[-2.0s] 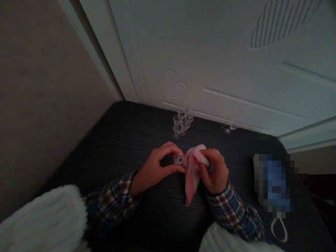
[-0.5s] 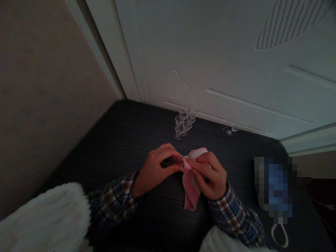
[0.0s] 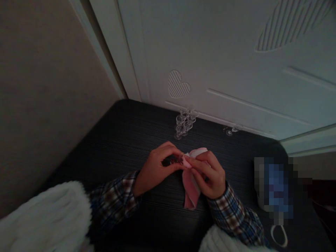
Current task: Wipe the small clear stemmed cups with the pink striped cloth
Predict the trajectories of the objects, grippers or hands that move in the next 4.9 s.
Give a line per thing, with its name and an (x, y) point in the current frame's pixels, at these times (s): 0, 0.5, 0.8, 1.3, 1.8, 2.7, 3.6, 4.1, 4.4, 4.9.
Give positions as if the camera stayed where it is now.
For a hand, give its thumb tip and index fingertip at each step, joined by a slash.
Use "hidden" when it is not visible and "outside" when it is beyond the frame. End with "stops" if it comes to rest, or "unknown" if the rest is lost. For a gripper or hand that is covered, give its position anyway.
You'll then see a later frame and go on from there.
small clear stemmed cup: (176, 160) (177, 159) (178, 162) (180, 160) (191, 162) (191, 165) (185, 152) (188, 159) (190, 163) (187, 165)
pink striped cloth: (192, 178) (194, 177) (193, 176) (191, 177) (193, 177) (193, 178) (193, 171) (189, 175) (190, 174) (193, 168)
left hand: (186, 166)/(184, 160) (187, 166)/(186, 159) (187, 170)/(185, 161) (180, 166)/(183, 154) (188, 170)/(185, 160) (188, 172)/(192, 160) (184, 157)/(186, 153) (188, 166)/(190, 157) (187, 169)/(193, 160) (191, 176)/(194, 164)
right hand: (194, 171)/(187, 158) (201, 163)/(195, 155) (199, 162)/(193, 155) (190, 164)/(189, 154) (205, 157)/(197, 161) (201, 158)/(200, 165) (199, 161)/(200, 147) (200, 160)/(194, 150) (202, 158)/(198, 150) (198, 162)/(196, 154)

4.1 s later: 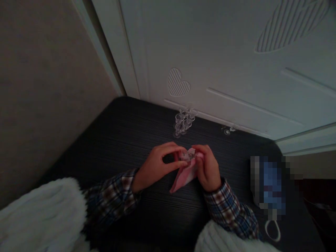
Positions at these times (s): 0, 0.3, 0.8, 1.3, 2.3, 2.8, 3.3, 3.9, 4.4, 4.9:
small clear stemmed cup: (187, 156) (189, 160) (186, 162) (178, 155) (180, 159) (180, 153) (176, 153) (178, 157) (180, 156) (183, 155)
pink striped cloth: (188, 172) (189, 171) (192, 166) (191, 160) (192, 166) (188, 167) (195, 157) (190, 157) (190, 158) (193, 157)
left hand: (187, 163)/(189, 155) (186, 166)/(192, 158) (190, 173)/(192, 162) (186, 159)/(185, 157) (186, 164)/(188, 157) (184, 162)/(185, 153) (183, 157)/(183, 152) (183, 162)/(184, 155) (179, 154)/(182, 149) (182, 158)/(190, 150)
right hand: (199, 158)/(193, 148) (201, 155)/(197, 147) (197, 159)/(195, 152) (198, 161)/(202, 150) (193, 162)/(191, 156) (191, 162)/(191, 159) (205, 165)/(208, 162) (192, 163)/(191, 160) (195, 163)/(196, 165) (196, 161)/(197, 156)

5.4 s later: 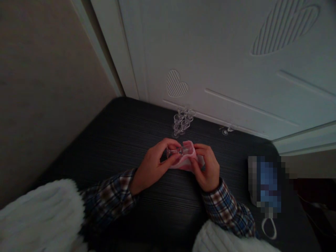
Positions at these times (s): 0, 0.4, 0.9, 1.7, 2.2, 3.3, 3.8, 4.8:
small clear stemmed cup: (180, 150) (180, 150) (175, 157) (177, 157) (176, 157) (179, 161) (178, 158) (177, 158)
pink striped cloth: (187, 158) (192, 155) (184, 162) (184, 165) (184, 166) (188, 166) stops
left hand: (177, 155)/(180, 147) (178, 154)/(180, 150) (176, 160)/(178, 157) (183, 162)/(185, 155) (181, 160)/(183, 155) (183, 165)/(184, 163) (180, 161)/(182, 162) (181, 162)/(185, 158)
right hand: (193, 159)/(191, 154) (199, 158)/(198, 150) (183, 165)/(181, 152) (184, 165)/(188, 147) (184, 165)/(186, 150) (182, 162)/(186, 160) (185, 164)/(183, 151) (184, 163)/(184, 159)

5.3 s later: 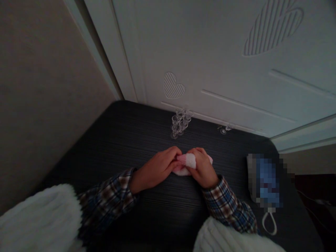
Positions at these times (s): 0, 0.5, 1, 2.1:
left hand: (181, 163)/(183, 161) (178, 160)/(178, 155) (177, 157)/(176, 160) (180, 165)/(176, 159)

